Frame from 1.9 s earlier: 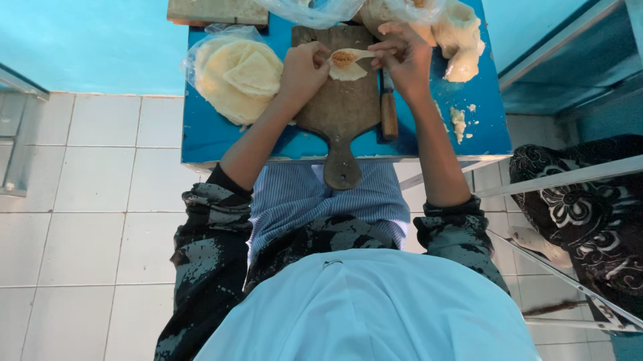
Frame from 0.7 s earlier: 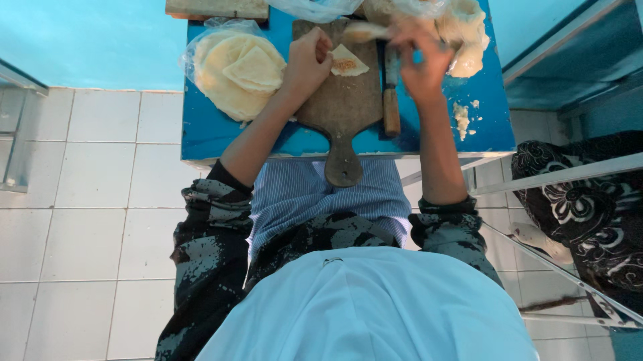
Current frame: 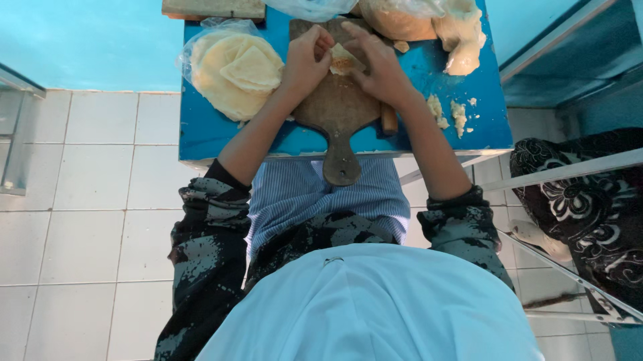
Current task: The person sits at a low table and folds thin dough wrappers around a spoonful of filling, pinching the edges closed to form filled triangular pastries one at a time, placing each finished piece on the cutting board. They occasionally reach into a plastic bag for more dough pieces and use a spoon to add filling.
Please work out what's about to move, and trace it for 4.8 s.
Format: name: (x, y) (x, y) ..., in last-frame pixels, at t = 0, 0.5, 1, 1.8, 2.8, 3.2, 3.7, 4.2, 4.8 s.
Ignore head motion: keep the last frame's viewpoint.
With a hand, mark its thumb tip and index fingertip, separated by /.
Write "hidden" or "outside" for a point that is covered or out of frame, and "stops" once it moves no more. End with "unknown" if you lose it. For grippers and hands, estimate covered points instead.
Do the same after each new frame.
filled dough wrapper: (344, 61) (320, 96) (323, 121) (288, 156) (238, 126) (238, 125) (225, 119) (222, 110) (222, 106)
left hand: (351, 23)/(347, 10) (315, 97)/(310, 90) (300, 144)/(299, 139) (257, 207)/(253, 200) (179, 173)/(164, 165) (168, 161)/(156, 158) (144, 139)/(135, 138) (138, 137)/(133, 134) (142, 142)/(138, 137)
right hand: (331, 53)/outside (306, 118)/(291, 79) (312, 156)/(307, 134) (241, 210)/(236, 198) (169, 178)/(148, 166) (158, 172)/(136, 159) (142, 161)/(112, 148) (128, 146)/(92, 118) (128, 138)/(94, 111)

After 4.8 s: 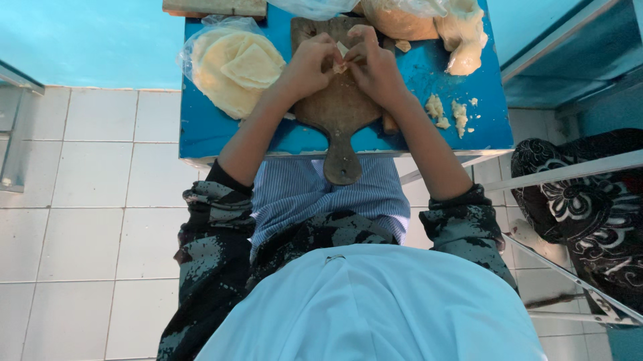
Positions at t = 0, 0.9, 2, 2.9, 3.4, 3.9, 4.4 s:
filled dough wrapper: (341, 59) (337, 96) (327, 206) (304, 278) (330, 249) (326, 253) (298, 278)
left hand: (342, 64)/(346, 57) (343, 99)/(341, 94) (338, 203)/(333, 196) (310, 274)/(311, 270) (338, 246)/(337, 241) (332, 251)/(332, 248) (300, 269)/(302, 265)
right hand: (341, 56)/(343, 19) (333, 101)/(331, 78) (327, 207)/(323, 199) (306, 272)/(298, 264) (333, 250)/(325, 246) (330, 250)/(317, 243) (299, 274)/(285, 267)

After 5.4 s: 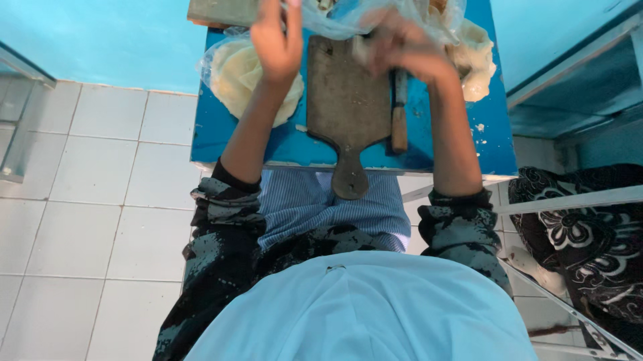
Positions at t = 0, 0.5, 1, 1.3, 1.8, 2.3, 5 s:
stack of triangular dough wrappers: (315, 68) (290, 71) (372, 20) (367, 36) (341, 23) (375, 35) hidden
plain triangular dough wrapper: hidden hidden hidden hidden hidden (378, 67) (402, 58)
right hand: (372, 27)/outside (283, 94)/(272, 34) (377, 1)/outside (378, 24)/outside (397, 25)/outside (385, 33)/outside (458, 45)/outside

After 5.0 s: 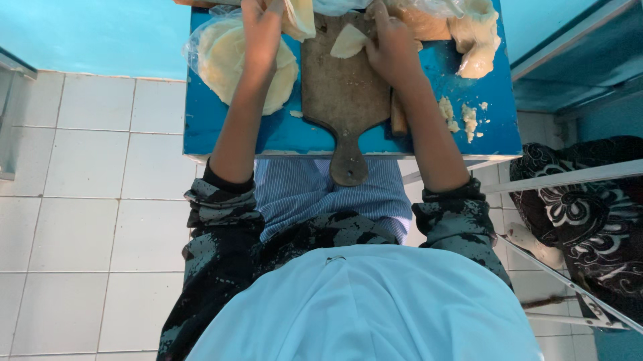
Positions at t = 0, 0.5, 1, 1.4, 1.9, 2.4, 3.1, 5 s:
stack of triangular dough wrappers: hidden hidden (274, 4) (232, 40) (265, 87) stops
right hand: (354, 31)/outside (335, 138)/(347, 85) (324, 182)/(325, 133) (405, 166)/(393, 148) (381, 201)/(381, 199) (352, 181)/(353, 180) (358, 167)/(360, 166) outside

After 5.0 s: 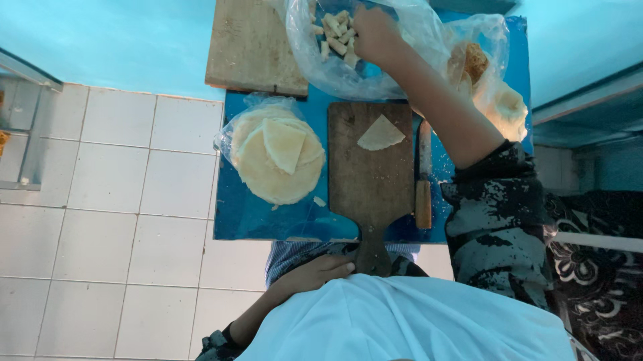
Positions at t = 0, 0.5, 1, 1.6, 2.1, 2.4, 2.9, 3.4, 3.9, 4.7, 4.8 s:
filled dough wrapper: hidden hidden hidden (390, 192) (380, 214) (377, 217) (374, 220) (376, 223) (375, 224) (380, 233) (380, 233)
left hand: (353, 266)/(347, 278) (351, 272)/(351, 273) (337, 274)/(345, 274) (339, 218)/(340, 214) (362, 220)/(369, 204) (356, 224)/(362, 216) (353, 218)/(355, 205) (358, 214)/(356, 210) (358, 225)/(356, 215) (354, 229)/(357, 220) (354, 230)/(357, 221)
right hand: (347, 31)/outside (318, 33)/(345, 13) unknown

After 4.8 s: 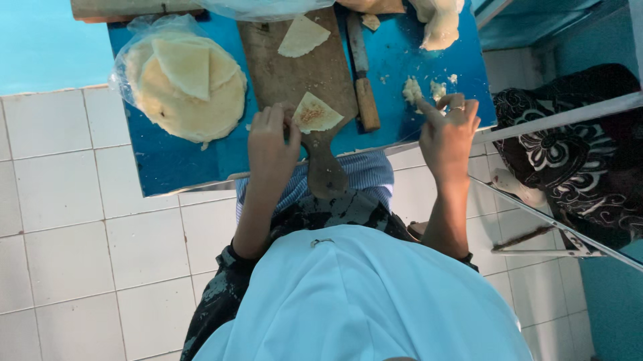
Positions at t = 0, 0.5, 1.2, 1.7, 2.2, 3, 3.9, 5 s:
left hand: (292, 124)/(291, 113) (296, 127)/(295, 116) (296, 128)/(297, 118) (296, 129)/(295, 116) (298, 128)/(295, 115) (309, 119)/(304, 105) (314, 120)/(314, 111) (307, 116)/(300, 96)
right hand: (432, 122)/(419, 100) (425, 128)/(414, 105) (425, 128)/(417, 117) (372, 121)/(346, 99) (336, 115)/(312, 100) (344, 120)/(347, 89) (328, 125)/(332, 99) (332, 123)/(320, 89)

